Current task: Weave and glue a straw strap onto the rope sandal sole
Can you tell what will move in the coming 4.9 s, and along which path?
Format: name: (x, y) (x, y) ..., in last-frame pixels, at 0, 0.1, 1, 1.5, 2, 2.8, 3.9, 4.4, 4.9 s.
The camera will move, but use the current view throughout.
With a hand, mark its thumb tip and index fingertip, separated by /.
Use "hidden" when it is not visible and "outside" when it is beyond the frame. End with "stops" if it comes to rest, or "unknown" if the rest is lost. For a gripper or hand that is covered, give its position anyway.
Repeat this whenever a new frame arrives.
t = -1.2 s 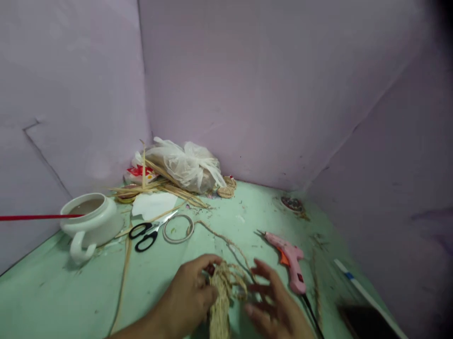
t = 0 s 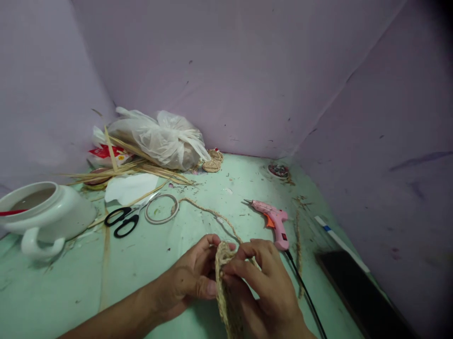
woven rope sandal sole: (225, 294) (225, 295) (227, 289) (232, 300) (228, 287) (217, 294) (214, 295) stops
short braided straw strap: (234, 256) (234, 256) (235, 272) (240, 271) (239, 274) (217, 264) (210, 259) (209, 263) (213, 265)
left hand: (220, 296)/(225, 247) (219, 293)/(222, 244) (228, 317)/(227, 235) (229, 318)/(227, 234) (231, 321)/(227, 233) (202, 266)/(201, 224) (194, 257)/(199, 247) (186, 264)/(192, 262) (193, 264)/(197, 263)
right hand: (240, 274)/(228, 274) (242, 276)/(229, 273) (236, 292)/(233, 302) (242, 291)/(242, 309) (238, 298)/(229, 305) (229, 269)/(226, 244) (222, 260)/(214, 253) (228, 264)/(221, 245) (231, 271)/(229, 263)

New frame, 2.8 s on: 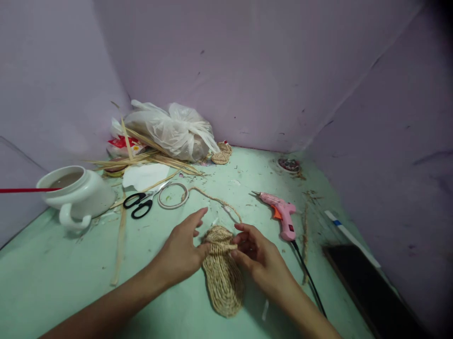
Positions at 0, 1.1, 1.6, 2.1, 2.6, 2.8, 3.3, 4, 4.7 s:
short braided straw strap: (223, 246) (217, 241) (216, 244) (219, 246) (218, 244) (216, 241) (214, 245) (214, 249) (223, 263)
left hand: (210, 245)/(209, 210) (202, 238)/(207, 230) (194, 244)/(200, 243) (201, 245)/(204, 245) (200, 241)/(205, 245) (199, 241)/(204, 246) (203, 247)/(200, 249) (203, 247)/(203, 244) (214, 263)/(224, 264)
right hand: (234, 251)/(232, 229) (228, 242)/(221, 236) (234, 245)/(228, 229) (236, 252)/(234, 246) (231, 261)/(230, 265) (211, 276)/(205, 258) (214, 272)/(207, 259) (218, 265)/(213, 266) (227, 267)/(222, 273)

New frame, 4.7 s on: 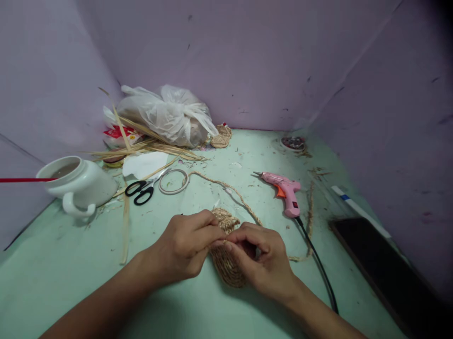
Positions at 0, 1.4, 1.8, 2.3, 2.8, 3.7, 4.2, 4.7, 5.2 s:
short braided straw strap: (224, 238) (220, 198) (215, 199) (216, 200) (215, 200) (207, 215) (202, 217) (204, 213) (200, 216)
thin roll of white tape: (173, 181) (173, 181) (173, 181) (173, 181) (173, 181) (197, 180) (194, 186) stops
black-handled scissors: (146, 188) (146, 188) (146, 188) (146, 188) (146, 188) (123, 187) stops
left hand: (215, 239)/(226, 240) (221, 204)/(229, 199) (213, 191)/(215, 199) (215, 194)/(216, 202) (212, 196)/(215, 205) (191, 194)/(191, 195) (197, 202)/(195, 200) (198, 200)/(197, 198) (200, 203)/(200, 201)
right hand: (228, 242)/(224, 248) (220, 201)/(216, 209) (214, 201)/(209, 202) (215, 199)/(217, 211) (213, 201)/(216, 211) (210, 213)/(204, 219) (206, 221)/(198, 226) (208, 215)/(201, 225) (207, 218)/(197, 224)

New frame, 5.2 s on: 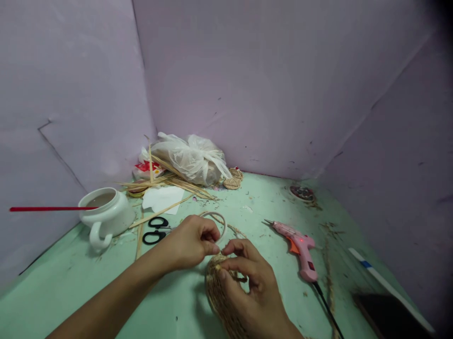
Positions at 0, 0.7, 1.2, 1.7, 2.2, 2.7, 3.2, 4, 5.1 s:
short braided straw strap: (219, 267) (225, 256) (227, 256) (226, 257) (229, 253) (226, 256) (224, 260) (226, 257) (234, 255)
thin roll of white tape: (212, 227) (221, 235) (221, 235) (220, 234) (217, 248) (219, 230) (223, 234) (189, 213) (189, 213)
left hand: (218, 251)/(216, 249) (218, 252)/(225, 251) (221, 252)/(224, 257) (217, 249)/(221, 256) (218, 244)/(223, 251) (216, 246)/(223, 251) (218, 240)/(222, 245) (219, 242)/(223, 252) (236, 248)/(234, 254)
right hand: (225, 271)/(215, 277) (229, 260)/(219, 261) (233, 257)/(224, 257) (232, 257)/(222, 258) (233, 250)/(232, 262) (232, 255)/(226, 261) (228, 264)/(226, 277) (230, 256)/(227, 265) (233, 251)/(230, 257)

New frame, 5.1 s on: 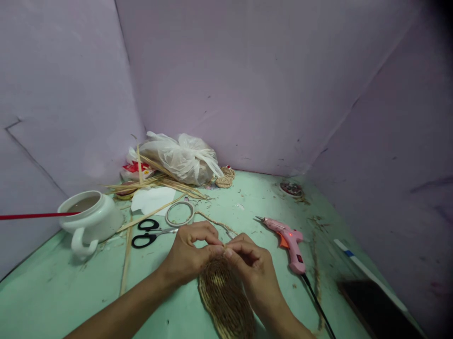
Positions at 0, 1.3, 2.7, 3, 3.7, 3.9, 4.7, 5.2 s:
short braided straw strap: (224, 253) (228, 246) (222, 251) (216, 254) (220, 257) (221, 256) (228, 262) (217, 254)
left hand: (226, 246)/(224, 253) (212, 235)/(213, 237) (216, 253)/(217, 269) (213, 249)/(218, 260) (224, 240)/(216, 260) (222, 249)/(220, 260) (221, 256)/(223, 262) (216, 241)/(215, 252)
right hand: (223, 249)/(220, 256) (233, 247)/(225, 250) (226, 252)/(219, 243) (223, 251)/(217, 252) (231, 253)/(222, 252) (230, 256)/(220, 253) (230, 261)/(235, 271) (231, 242)/(233, 252)

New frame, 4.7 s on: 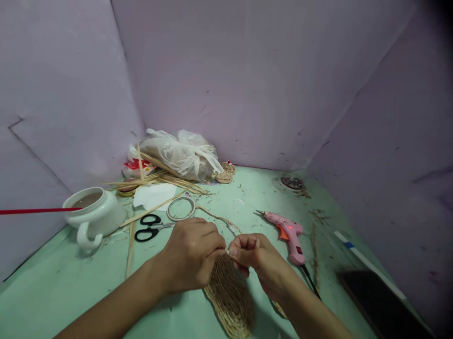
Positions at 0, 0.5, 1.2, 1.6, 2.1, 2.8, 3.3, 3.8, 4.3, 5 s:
short braided straw strap: (226, 253) (216, 246) (223, 249) (223, 244) (223, 244) (229, 243) (218, 247) (222, 245) (227, 248) (271, 281)
left hand: (220, 247)/(222, 253) (216, 233)/(215, 244) (218, 247)/(221, 255) (225, 233)/(224, 249) (229, 237)/(227, 239) (224, 228)/(226, 216) (224, 232)/(218, 242) (228, 238)/(226, 240) (231, 238)/(229, 247) (265, 274)/(274, 288)
right hand: (229, 252)/(234, 261) (230, 234)/(232, 244) (224, 245)/(229, 255) (228, 237)/(228, 249) (229, 236)/(227, 243) (228, 234)/(232, 248) (221, 242)/(222, 255) (227, 237)/(223, 243) (234, 231)/(229, 227) (274, 277)/(273, 276)

